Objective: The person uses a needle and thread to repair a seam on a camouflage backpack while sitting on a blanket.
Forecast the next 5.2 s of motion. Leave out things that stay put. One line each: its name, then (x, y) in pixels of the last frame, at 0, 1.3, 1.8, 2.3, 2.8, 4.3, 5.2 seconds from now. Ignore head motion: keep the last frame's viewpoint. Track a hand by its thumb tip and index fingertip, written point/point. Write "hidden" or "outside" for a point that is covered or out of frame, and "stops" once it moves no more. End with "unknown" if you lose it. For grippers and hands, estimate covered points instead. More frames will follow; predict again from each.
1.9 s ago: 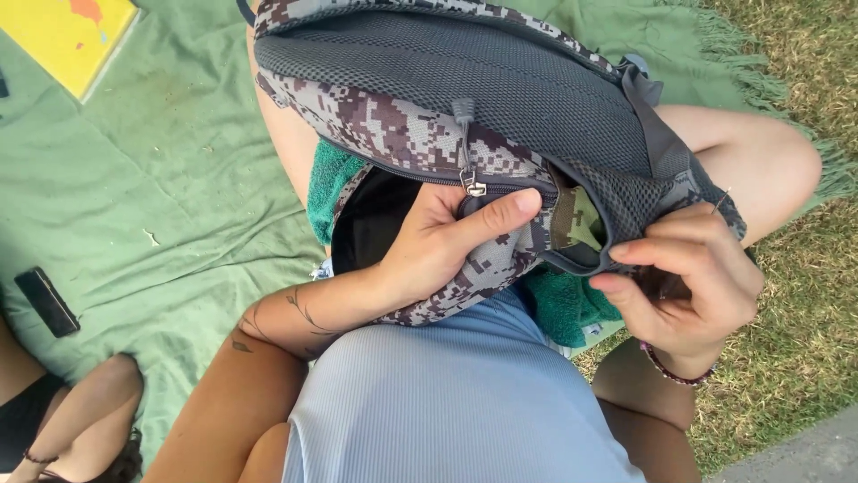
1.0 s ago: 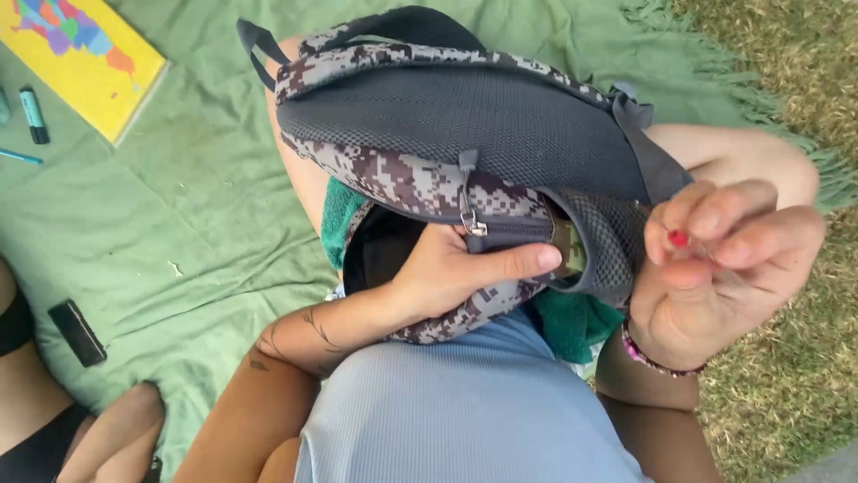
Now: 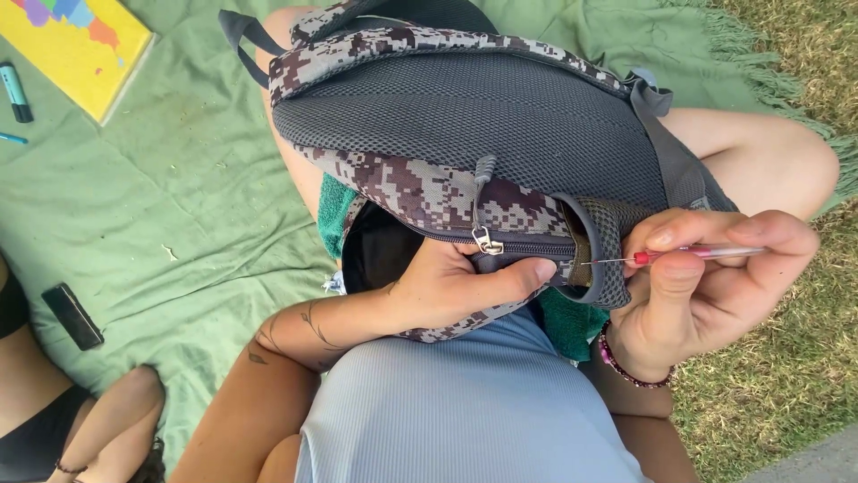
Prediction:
camouflage backpack: (483, 164) (475, 177) (491, 248) (504, 229) (537, 242) (515, 222) (524, 219)
needle tool with red and clear handle: (677, 254) (627, 239) (702, 278) (851, 369) (824, 404) (691, 364) (728, 423)
left hand: (546, 274)/(558, 258) (544, 264)/(560, 265) (630, 324)/(660, 275) (613, 332)/(639, 321) (635, 412)/(660, 373) (616, 362)/(658, 320) (636, 403)/(661, 345)
right hand: (687, 249)/(739, 234) (646, 228)/(672, 216) (746, 280)/(765, 249) (857, 403)/outside outside (760, 379)/(750, 360) (671, 422)/(818, 446)

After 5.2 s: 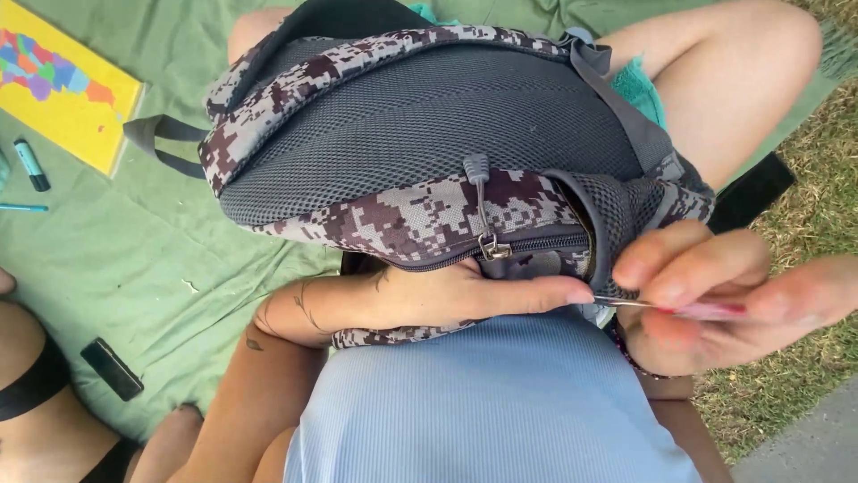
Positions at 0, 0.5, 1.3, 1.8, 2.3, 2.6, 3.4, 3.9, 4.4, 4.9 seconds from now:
needle tool with red and clear handle: (686, 310) (671, 286) (596, 297) (655, 285) (620, 301) (610, 301) (608, 301) (596, 298) (656, 305) (641, 310)
left hand: (586, 302)/(606, 250) (572, 297)/(603, 259) (561, 265)/(565, 252) (553, 250)/(575, 218) (556, 244)/(566, 218) (563, 259)/(569, 217) (566, 259)/(561, 205) (567, 260)/(573, 242) (562, 260)/(570, 235) (571, 234)/(585, 225)
right hand: (643, 328)/(759, 302) (633, 293)/(726, 273) (575, 297)/(607, 330) (607, 296)/(607, 302) (598, 305)/(641, 330) (589, 295)/(614, 326) (588, 285)/(612, 321) (576, 269)/(551, 296) (648, 309)/(661, 329) (558, 284)/(576, 319)

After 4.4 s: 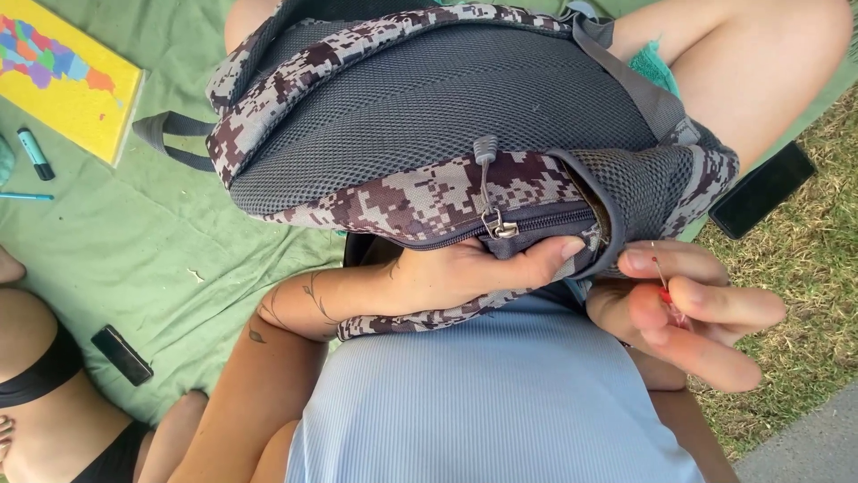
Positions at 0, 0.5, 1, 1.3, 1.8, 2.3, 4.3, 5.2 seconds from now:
camouflage backpack: (463, 148) (465, 143) (467, 149) (465, 152) (467, 152) (467, 152) (465, 179) (435, 178)
needle tool with red and clear handle: (669, 301) (653, 306) (637, 310) (622, 300) (618, 296) (612, 296) (691, 270) (600, 235)
left hand: (570, 251)/(579, 224) (580, 226)/(595, 215) (586, 235)/(579, 209) (586, 236)/(579, 220) (589, 237)/(593, 217) (582, 235)/(587, 218) (504, 272)/(561, 277) (544, 305)/(573, 246)
right hand: (661, 305)/(673, 326) (565, 276)/(583, 313) (619, 304)/(642, 335) (600, 291)/(612, 322) (596, 284)/(605, 319) (588, 262)/(588, 304) (720, 292)/(721, 274) (604, 235)/(547, 234)

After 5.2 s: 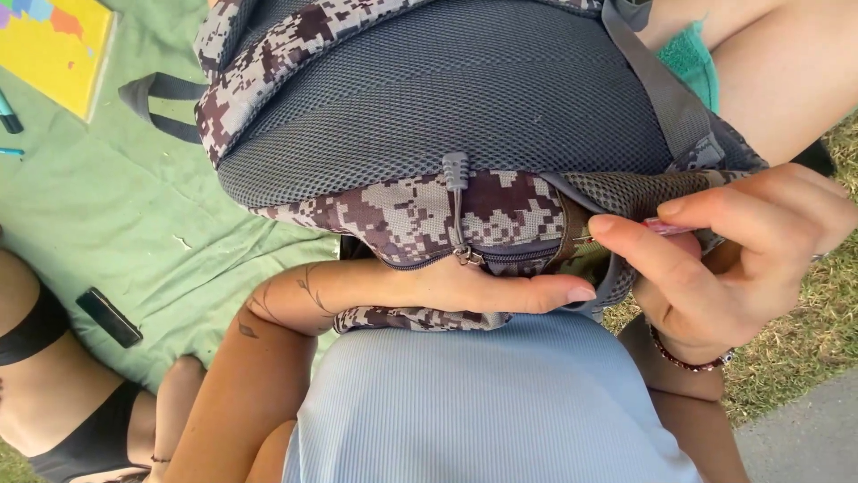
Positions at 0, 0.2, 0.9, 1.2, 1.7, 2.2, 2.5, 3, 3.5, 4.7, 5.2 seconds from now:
needle tool with red and clear handle: (657, 228) (666, 247) (670, 247) (674, 244) (682, 241) (675, 240) (671, 240) (677, 238) (679, 238) (629, 233) (627, 233)
left hand: (583, 301)/(614, 234) (572, 288)/(608, 233) (554, 225)/(599, 200) (554, 228)/(598, 208) (562, 238)/(605, 215) (567, 240)/(530, 272) (566, 244)/(519, 279) (571, 243)/(534, 268) (570, 242)/(569, 250) (572, 248)/(546, 262) (570, 251)/(531, 261)
right hand: (664, 229)/(591, 220) (641, 250)/(605, 234) (662, 257)/(609, 231) (683, 240)/(610, 225) (682, 243)/(625, 221) (672, 253)/(612, 219) (654, 256)/(611, 219) (652, 260)/(615, 217) (668, 238)/(615, 216) (673, 217)/(638, 228) (661, 217)/(640, 232)

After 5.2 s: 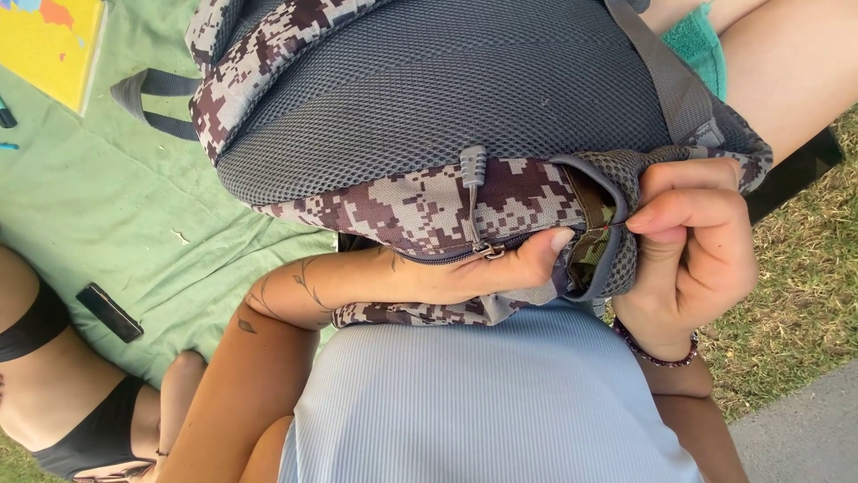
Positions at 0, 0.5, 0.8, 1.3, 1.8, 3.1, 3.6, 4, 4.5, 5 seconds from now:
needle tool with red and clear handle: (630, 223) (633, 223) (635, 227) (658, 229) (670, 231) (627, 217) stops
left hand: (571, 242)/(530, 252) (570, 240)/(528, 247) (571, 233)/(542, 235) (573, 235)/(546, 233) (569, 237)/(551, 239) (575, 239)/(606, 195) (575, 239)/(605, 198) (575, 237)/(594, 217) (573, 244)/(599, 216) (578, 238)/(588, 233)
right hand: (666, 205)/(643, 221) (669, 205)/(648, 226) (682, 213)/(648, 223) (685, 239)/(628, 206) (677, 257)/(620, 213) (666, 200)/(634, 207) (671, 199)/(628, 209) (672, 198)/(629, 206) (662, 200)/(628, 217) (653, 197)/(630, 213)

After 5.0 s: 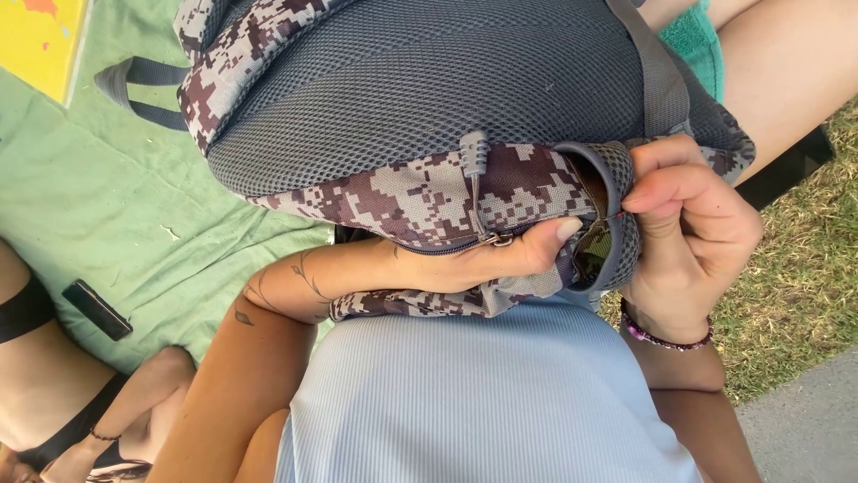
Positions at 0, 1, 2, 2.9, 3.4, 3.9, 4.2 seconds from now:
camouflage backpack: (459, 134) (454, 130) (455, 134) (448, 127) (460, 127) (226, 289) (253, 270)
needle tool with red and clear handle: (625, 212) (763, 298) (651, 254) (729, 276) (838, 235) hidden hidden
left hand: (577, 229)/(587, 225) (532, 222)/(568, 224) (572, 250)/(535, 278) (565, 205)/(530, 239) (507, 204)/(558, 214) (405, 360)/(315, 383) (434, 406)/(474, 310)
right hand: (652, 189)/(628, 205) (653, 300)/(695, 202) (657, 181)/(612, 211) (664, 210)/(667, 210) (824, 240)/(845, 105) unknown

